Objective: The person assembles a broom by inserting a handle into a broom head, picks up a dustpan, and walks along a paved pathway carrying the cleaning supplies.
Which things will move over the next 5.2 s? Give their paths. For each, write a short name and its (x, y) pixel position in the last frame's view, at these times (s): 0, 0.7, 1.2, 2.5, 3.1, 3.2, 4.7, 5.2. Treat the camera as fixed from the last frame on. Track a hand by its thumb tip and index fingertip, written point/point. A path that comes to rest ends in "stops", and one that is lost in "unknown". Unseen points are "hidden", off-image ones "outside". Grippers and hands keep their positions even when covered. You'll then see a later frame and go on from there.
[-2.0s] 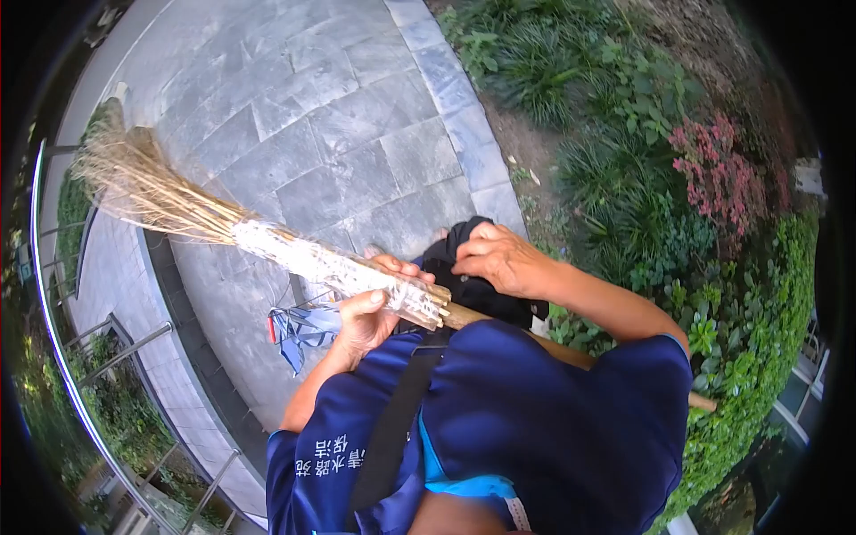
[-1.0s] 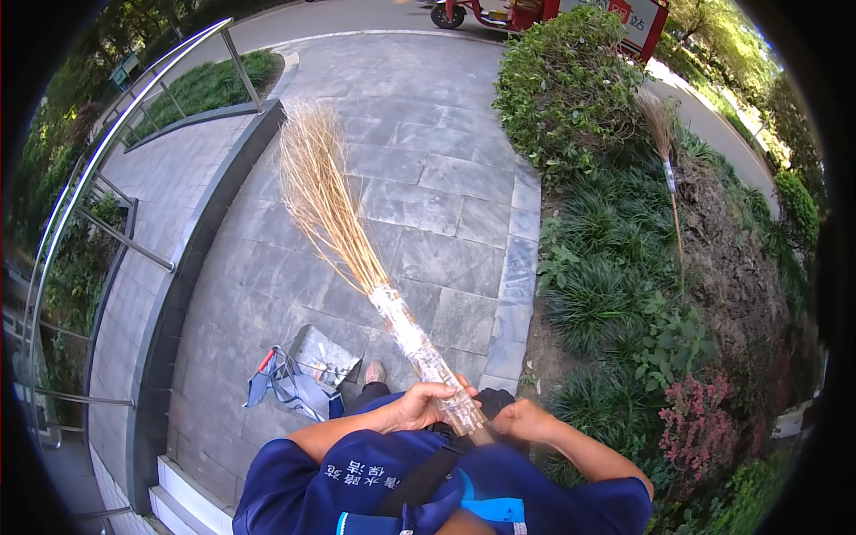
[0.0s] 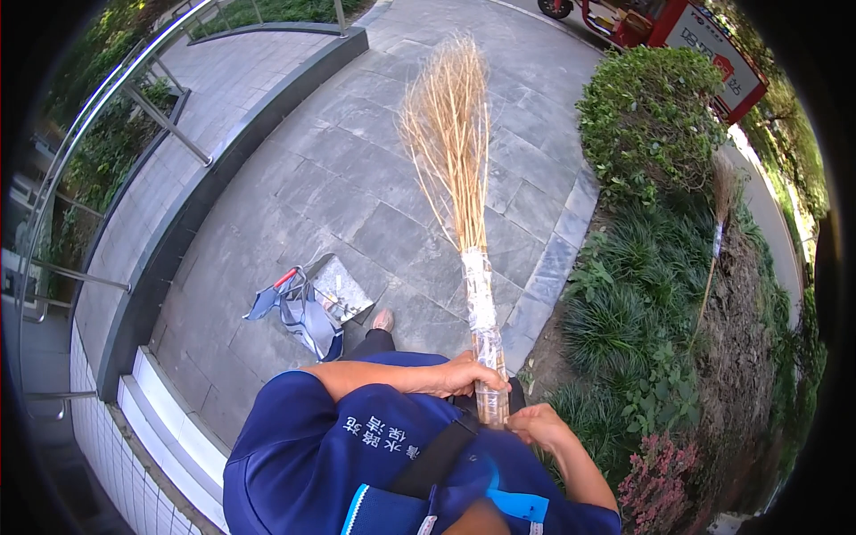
straw broom with taped neck and wooden handle: (483, 318) (496, 315) (481, 264) (436, 73) (481, 20) (482, 17) outside outside
metal dustpan with red grip and attached blue bag: (321, 300) (321, 300) (321, 300) (329, 185) (388, 74) (390, 69) (408, 18) (410, 15)
left hand: (499, 382)/(506, 378) (507, 388)/(512, 385) (431, 303)/(441, 317) (306, 177)/(294, 189) (368, 66)/(360, 73) (371, 61)/(363, 68) (406, 5)/(403, 10) outside/(400, 1)
right hand: (508, 424)/(511, 427) (532, 411)/(531, 410) (501, 290)/(472, 291) (449, 76)/(432, 82) (486, 19)/(475, 25) (488, 17)/(477, 22) outside outside

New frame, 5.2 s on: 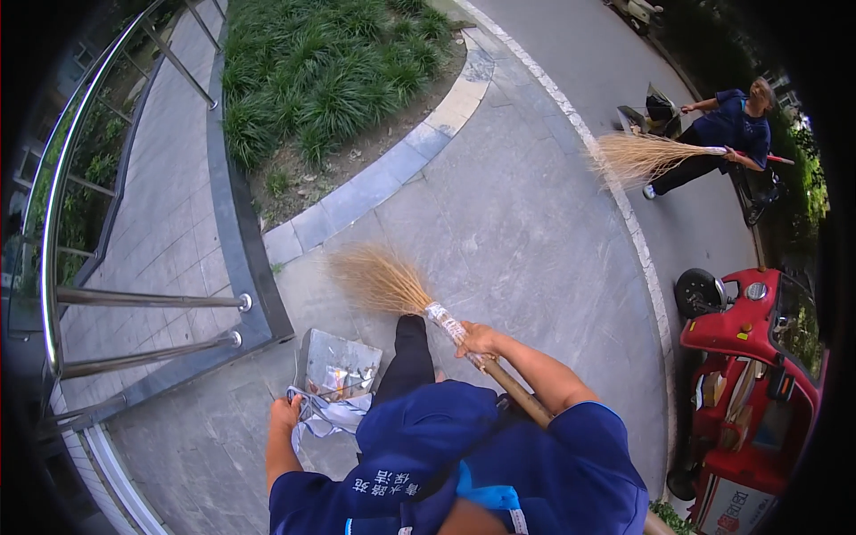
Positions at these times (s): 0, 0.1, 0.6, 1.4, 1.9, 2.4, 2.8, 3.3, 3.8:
straw broom with taped neck and wooden handle: (456, 330) (463, 282) (515, 169) (573, 94) (568, 69) (566, 75) (549, 71) stops
metal dustpan with red grip and attached blue bag: (336, 385) (337, 373) (356, 269) (444, 157) (454, 147) (613, 53) stops
left hand: (300, 397)/(292, 408) (299, 382)/(289, 394) (341, 285)/(329, 297) (424, 145)/(411, 146) (442, 128)/(429, 128) (633, 63)/(631, 65) (691, 129)/(683, 130) stops
right hand: (456, 354)/(461, 326) (460, 299)/(463, 287) (527, 187)/(513, 185) (587, 104)/(570, 107) (579, 72)/(568, 81) (562, 74)/(558, 74) (559, 78)/(555, 76) (559, 82)/(554, 78) (555, 87)/(549, 82)

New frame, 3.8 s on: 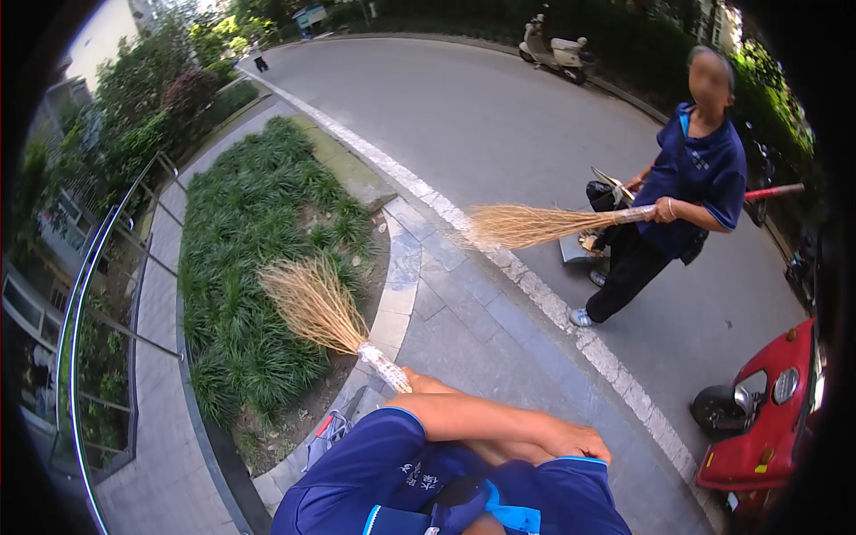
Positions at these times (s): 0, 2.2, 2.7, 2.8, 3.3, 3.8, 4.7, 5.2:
straw broom with taped neck and wooden handle: (393, 374) (499, 370) (505, 367) (506, 368) (507, 368) (502, 366) (492, 373) (486, 374)
right hand: (410, 401)/(408, 386) (509, 394)/(501, 376) (511, 393)/(503, 374) (512, 393)/(505, 374) (517, 397)/(507, 380) (514, 389)/(507, 369) (506, 392)/(498, 380) (500, 374)/(494, 382)

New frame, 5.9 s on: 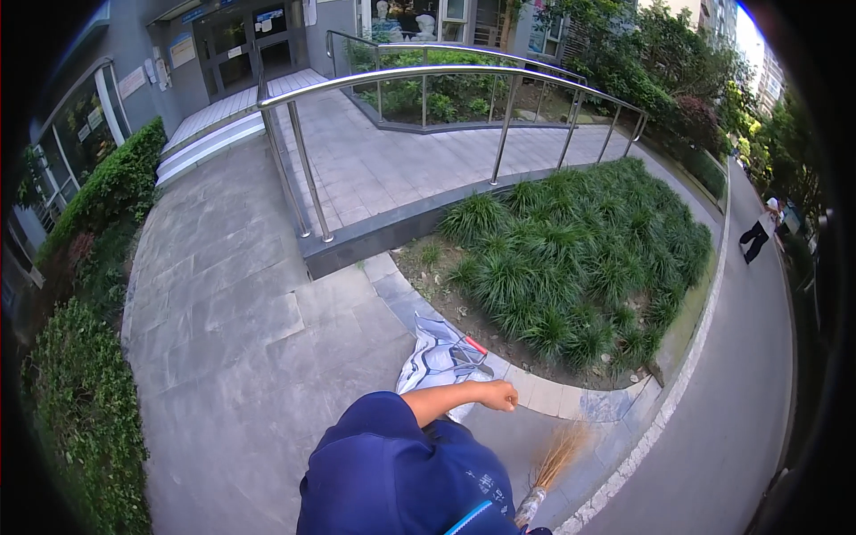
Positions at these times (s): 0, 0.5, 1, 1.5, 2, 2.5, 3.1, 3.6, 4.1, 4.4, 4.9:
straw broom with taped neck and wooden handle: (526, 515) (512, 521) (542, 499) (562, 483) (623, 482) (659, 473) (677, 466) (675, 465) (682, 470) (691, 455) (715, 451)
metal dustpan with red grip and attached blue bag: (445, 364) (445, 364) (444, 380) (463, 380) (523, 380) (574, 400) (592, 408) (589, 410) (607, 404) (623, 391) (672, 379)
left hand: (510, 410)/(515, 405) (455, 387)/(456, 374) (451, 361)/(457, 348) (487, 364)/(481, 354) (560, 355)/(552, 349) (602, 375)/(596, 368) (612, 403)/(608, 395) (611, 400)/(606, 394) (655, 376)/(653, 372) (666, 367)/(663, 365) (714, 345)/(711, 345)
right hand: (537, 510)/(522, 506) (511, 534)/(496, 525) (527, 506)/(524, 501) (545, 490)/(541, 486) (614, 495)/(605, 486) (650, 484)/(643, 476) (674, 464)/(667, 467) (672, 465)/(665, 466) (683, 474)/(674, 475) (693, 460)/(685, 461) (716, 456)/(709, 455)

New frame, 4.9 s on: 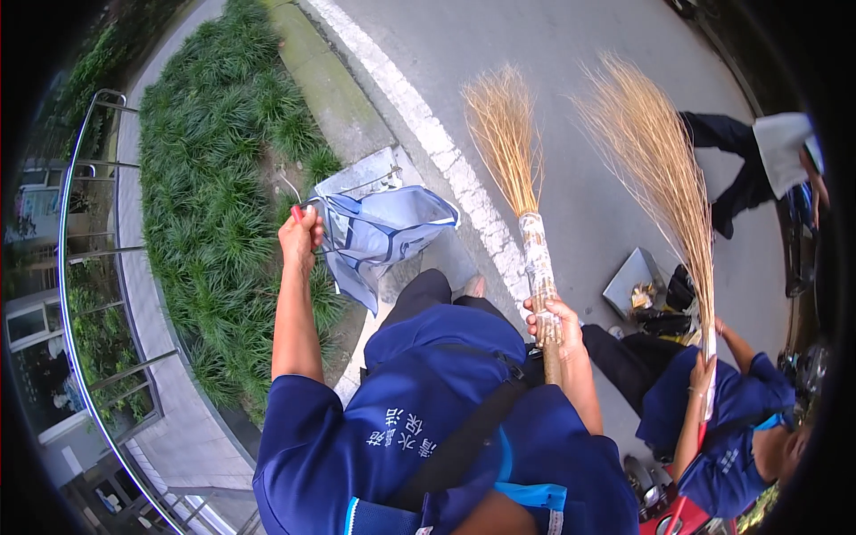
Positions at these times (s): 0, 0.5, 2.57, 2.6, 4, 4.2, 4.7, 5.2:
straw broom with taped neck and wooden handle: (540, 274) (531, 131) outside outside outside outside outside outside
metal dustpan with red grip and attached blue bag: (374, 221) (389, 139) outside outside outside outside outside outside
left hand: (313, 207)/(314, 213) (355, 132)/(357, 142) outside outside outside outside outside outside
right hand: (549, 303)/(538, 291) (542, 149)/(529, 153) outside outside outside outside outside outside

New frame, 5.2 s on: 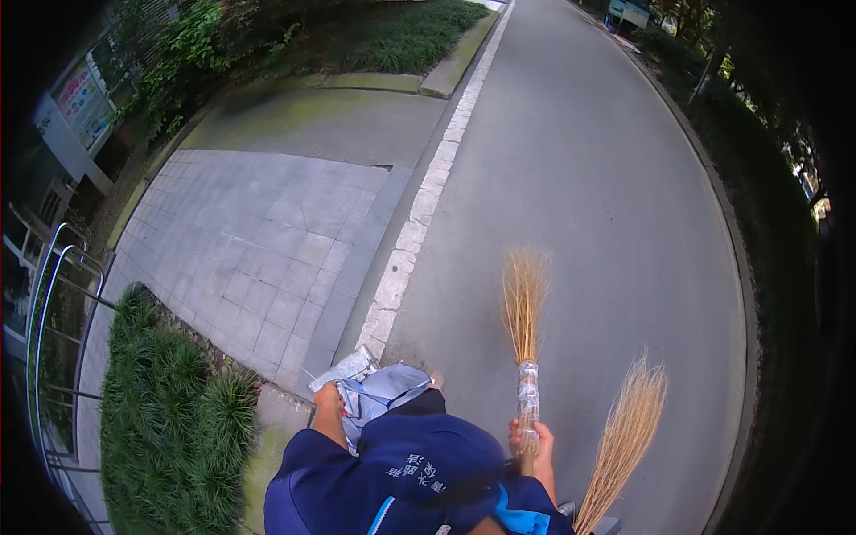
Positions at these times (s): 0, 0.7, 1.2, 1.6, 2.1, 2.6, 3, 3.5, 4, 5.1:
straw broom with taped neck and wooden handle: (528, 401) (557, 213) (539, 139) (535, 113) (528, 65) (532, 50) (538, 45) (539, 37) (548, 35) (548, 28)
metal dustpan with red grip and attached blue bag: (368, 392) (420, 239) (424, 181) (444, 141) (466, 85) (479, 70) (485, 61) (493, 49) (504, 44) (512, 32)
left hand: (335, 385)/(334, 387) (393, 234)/(392, 237) (403, 181)/(403, 182) (422, 135)/(422, 136) (445, 80)/(445, 81) (463, 64)/(465, 65) (468, 53)/(470, 53) (480, 44)/(481, 44) (490, 38)/(492, 39) (501, 27)/(503, 27)
right hand: (536, 424)/(517, 422) (568, 219)/(554, 222) (548, 144)/(537, 149) (540, 114)/(530, 120) (533, 66)/(526, 69) (534, 50)/(529, 54) (540, 45)/(536, 47) (541, 37)/(537, 39) (549, 35)/(546, 37) (550, 27)/(547, 29)

